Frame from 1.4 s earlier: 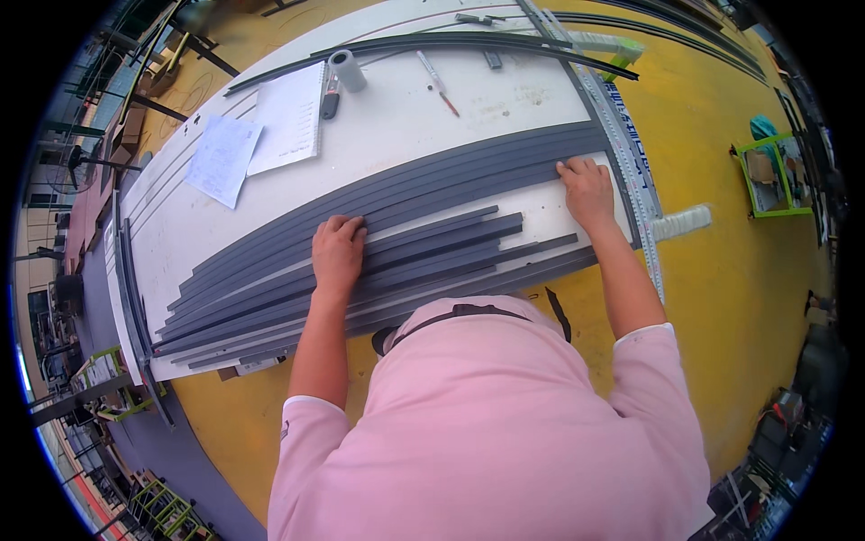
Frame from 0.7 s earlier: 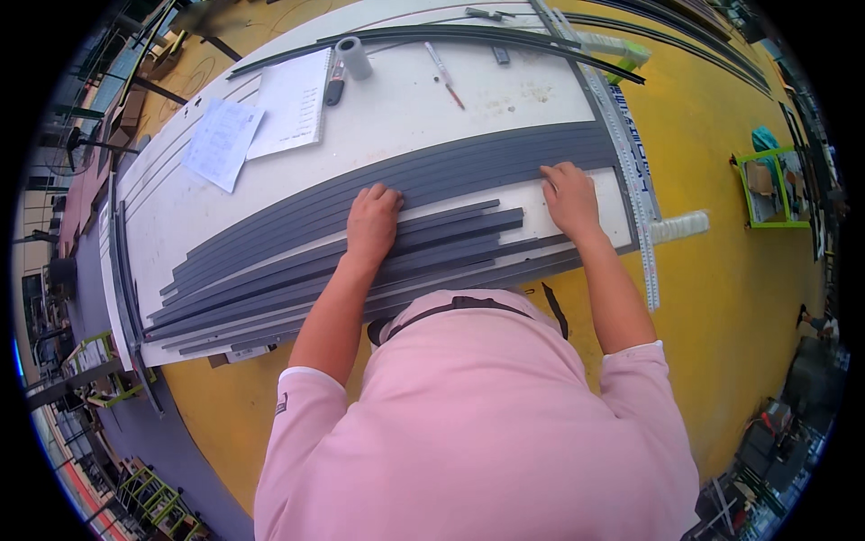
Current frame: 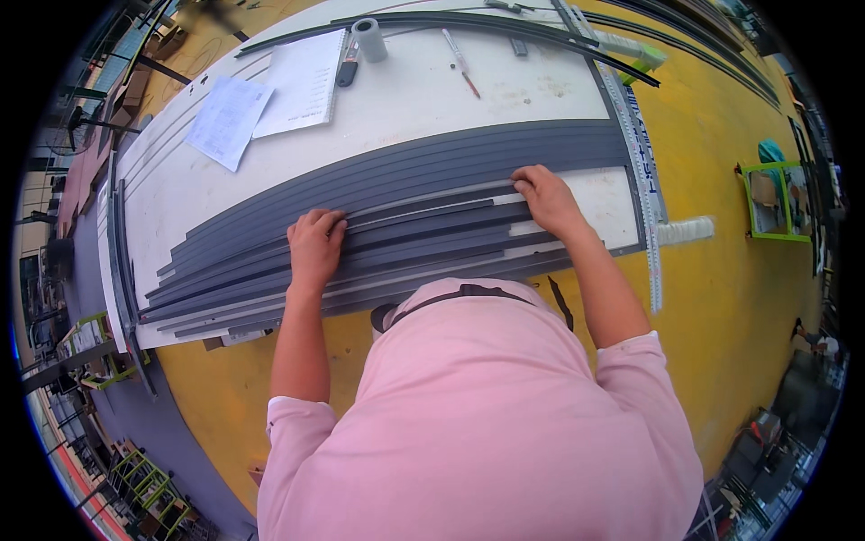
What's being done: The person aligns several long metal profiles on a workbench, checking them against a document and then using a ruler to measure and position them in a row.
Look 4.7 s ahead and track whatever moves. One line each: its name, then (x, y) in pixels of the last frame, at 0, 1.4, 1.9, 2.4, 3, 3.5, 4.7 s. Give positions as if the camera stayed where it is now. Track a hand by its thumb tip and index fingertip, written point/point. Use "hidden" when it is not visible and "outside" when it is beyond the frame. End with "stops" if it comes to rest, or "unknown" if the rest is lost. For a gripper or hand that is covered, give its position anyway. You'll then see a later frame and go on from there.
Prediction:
long grey metal profile: (419, 216) (420, 213) (427, 203) (430, 196) hidden hidden hidden
long grey metal profile: hidden (426, 224) (426, 224) (435, 207) (455, 194) hidden hidden
long grey metal profile: hidden hidden (434, 237) (434, 237) (458, 205) (457, 204) (448, 206)
left hand: (343, 224)/(342, 214) (369, 226)/(367, 220) (362, 226)/(362, 219) (374, 222)/(375, 210) (421, 218)/(432, 203) (441, 212)/(454, 197) (390, 236)/(389, 227)
right hand: (521, 185)/(516, 181) (506, 205)/(504, 192) (566, 185)/(565, 185) (534, 203)/(528, 197) (575, 197)/(579, 182) (581, 228)/(582, 213) (540, 208)/(535, 205)

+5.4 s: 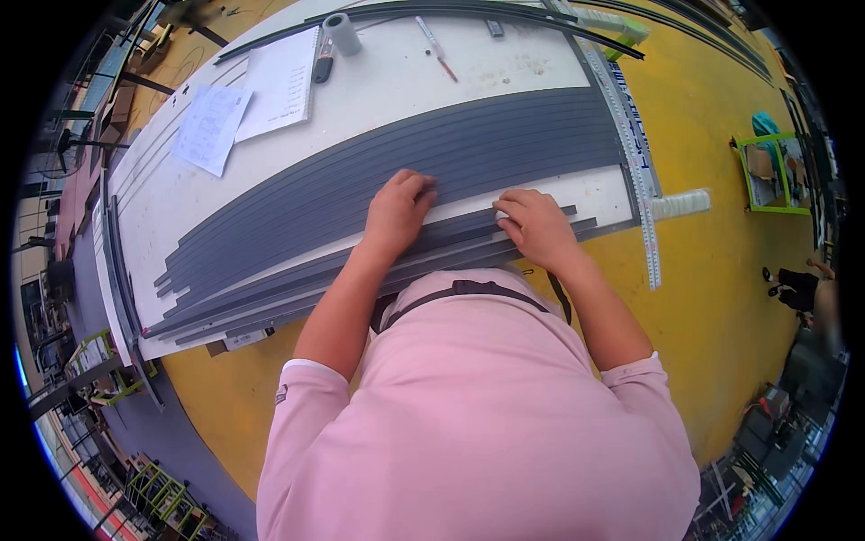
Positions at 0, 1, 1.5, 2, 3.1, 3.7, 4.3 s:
long grey metal profile: (439, 197) (415, 204) hidden hidden hidden hidden hidden
long grey metal profile: (435, 227) (424, 215) (430, 205) hidden hidden hidden hidden
long grey metal profile: hidden (426, 239) (435, 217) (441, 215) (439, 213) (432, 215) hidden
long grey metal profile: hidden hidden hidden hidden (445, 236) (438, 236) (427, 233)
left hand: (427, 198)/(430, 188) (403, 233)/(402, 227) (382, 243)/(380, 230) (377, 243)/(378, 230) (384, 234)/(384, 229) (377, 253)/(375, 242) (383, 250)/(381, 242)
right hand: (505, 220)/(499, 204) (544, 196)/(541, 187) (544, 198)/(545, 190) (553, 186)/(559, 180) (544, 189)/(545, 189) (505, 219)/(505, 212) (485, 219)/(481, 212)

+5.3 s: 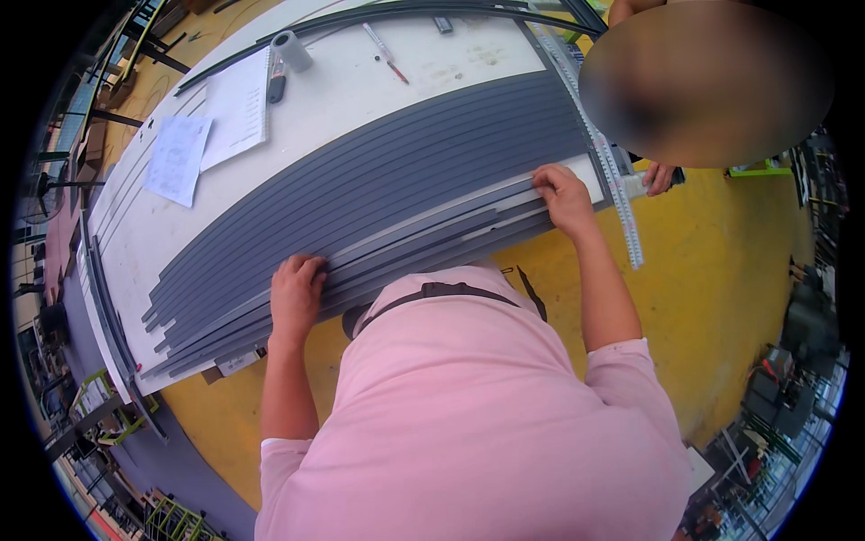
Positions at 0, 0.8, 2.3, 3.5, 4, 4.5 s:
long grey metal profile: (403, 229) (418, 219) (401, 227) hidden hidden hidden
long grey metal profile: hidden (425, 241) (408, 239) (309, 262) (337, 248) (345, 247)
long grey metal profile: hidden hidden hidden (207, 367) (207, 367) (297, 299)
left hand: (321, 275)/(320, 262) (372, 245)/(377, 233) (349, 269)/(352, 260) (295, 280)/(283, 271) (330, 260)/(326, 252) (329, 282)/(325, 276)
right hand: (541, 187)/(538, 180) (555, 176)/(555, 168) (491, 211)/(489, 200) (529, 176)/(531, 172) (562, 168)/(562, 159) (545, 210)/(538, 199)

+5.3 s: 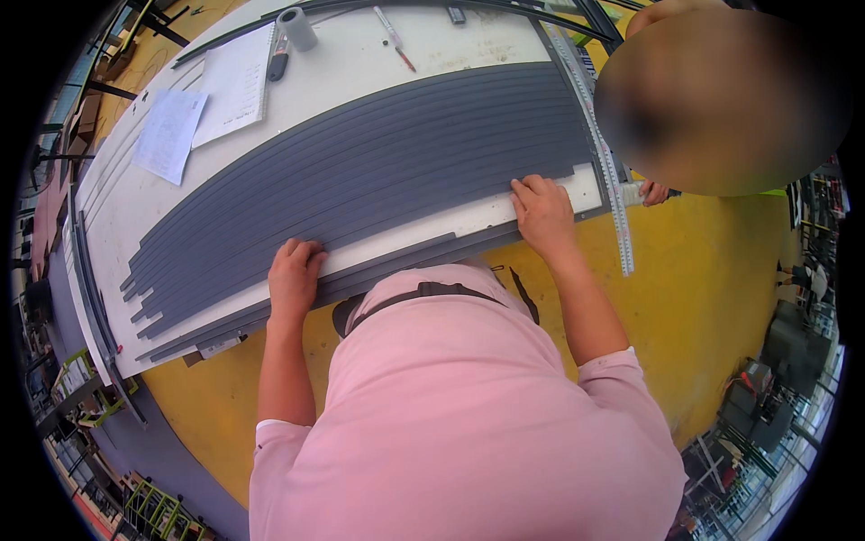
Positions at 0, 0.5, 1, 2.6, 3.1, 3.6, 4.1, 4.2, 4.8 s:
long grey metal profile: (395, 222) (391, 225) (307, 256) hidden hidden hidden hidden hidden hidden
long grey metal profile: (401, 252) (401, 252) (342, 263) (398, 239) (384, 234) (305, 262) hidden hidden hidden
long grey metal profile: (404, 261) (404, 261) (404, 261) (404, 261) (395, 264) (317, 293) (326, 290) (325, 287) (405, 253)
left hand: (322, 254)/(316, 250) (357, 240)/(352, 235) (313, 284)/(309, 273) (325, 272)/(322, 262) (365, 250)/(365, 248) (354, 283)/(349, 274) (351, 282)/(340, 279) stops
right hand: (516, 196)/(515, 181) (498, 233)/(497, 215) (471, 224)/(467, 219) (578, 177)/(578, 172) (530, 227)/(522, 211) (538, 225)/(533, 216) (543, 221)/(541, 214) (546, 219)/(548, 213) (526, 222)/(529, 219)

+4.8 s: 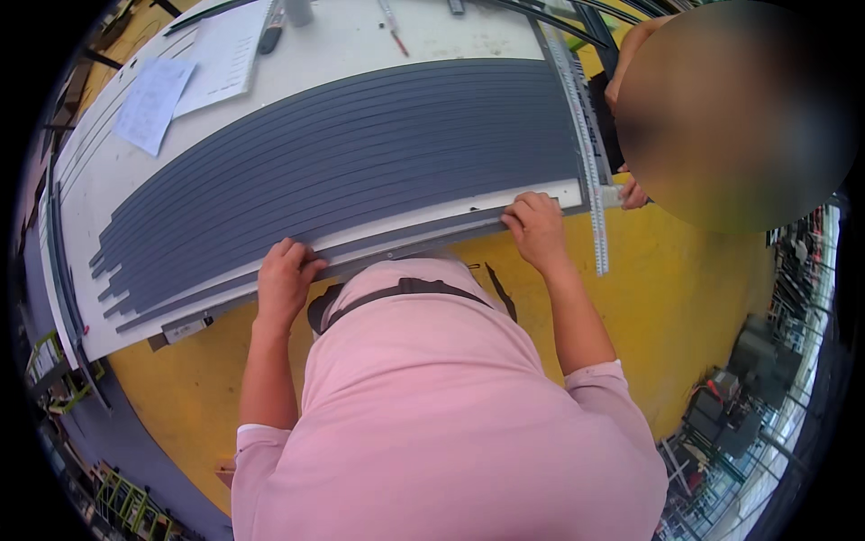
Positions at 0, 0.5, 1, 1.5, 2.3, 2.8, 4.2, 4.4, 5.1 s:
row of long grey metal profiles: (359, 150) (359, 150) (359, 150) (355, 158) (372, 178) (385, 172) (309, 155) stops
long grey metal profile: (381, 239) (394, 221) (323, 245) (370, 228) (384, 251) (396, 249) (355, 259) (346, 261) (325, 263)
left hand: (320, 265)/(308, 262) (355, 239)/(346, 234) (420, 223)/(410, 217) (287, 125)/(269, 101) (293, 138)/(273, 114) (322, 214)/(302, 180) (323, 268)/(322, 254) (315, 272)/(312, 262) (296, 292)/(298, 273)
right hand: (506, 217)/(510, 214) (522, 211)/(526, 198) (510, 149)/(511, 135) (431, 88)/(437, 64) (453, 144)/(465, 114) (499, 173)/(502, 138) (488, 211)/(504, 207) (500, 215)/(506, 213) (488, 362)/(484, 356)

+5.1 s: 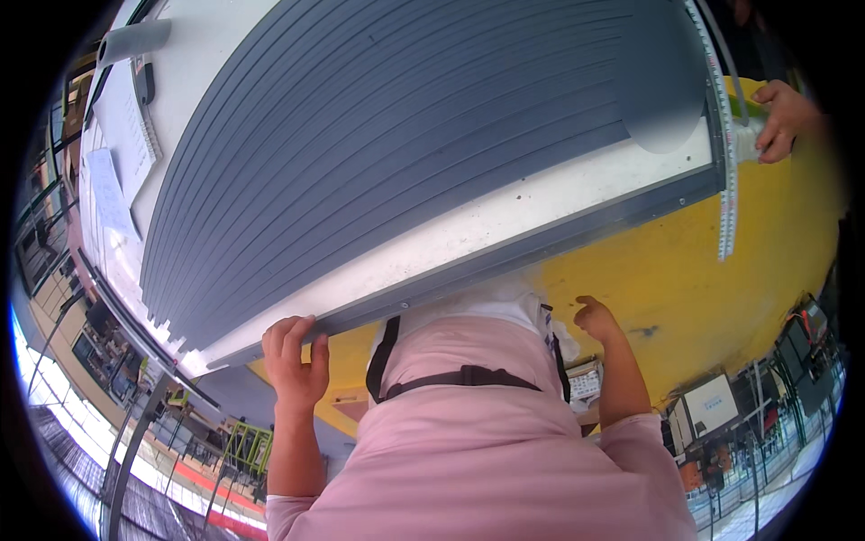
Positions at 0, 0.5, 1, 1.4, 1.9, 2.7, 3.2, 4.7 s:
left hand: (318, 333)/(311, 319) (361, 308)/(353, 290) (367, 299)/(362, 284) (281, 306)/(276, 300) (287, 304)/(283, 297) (273, 290)/(274, 285) (271, 293)/(273, 288) (279, 301)/(277, 295)
right hand: (576, 317)/(573, 305) (578, 272)/(578, 264) (391, 133)/(364, 83) outside outside (488, 154)/(518, 116) (494, 157)/(521, 126) (512, 152)/(533, 117)

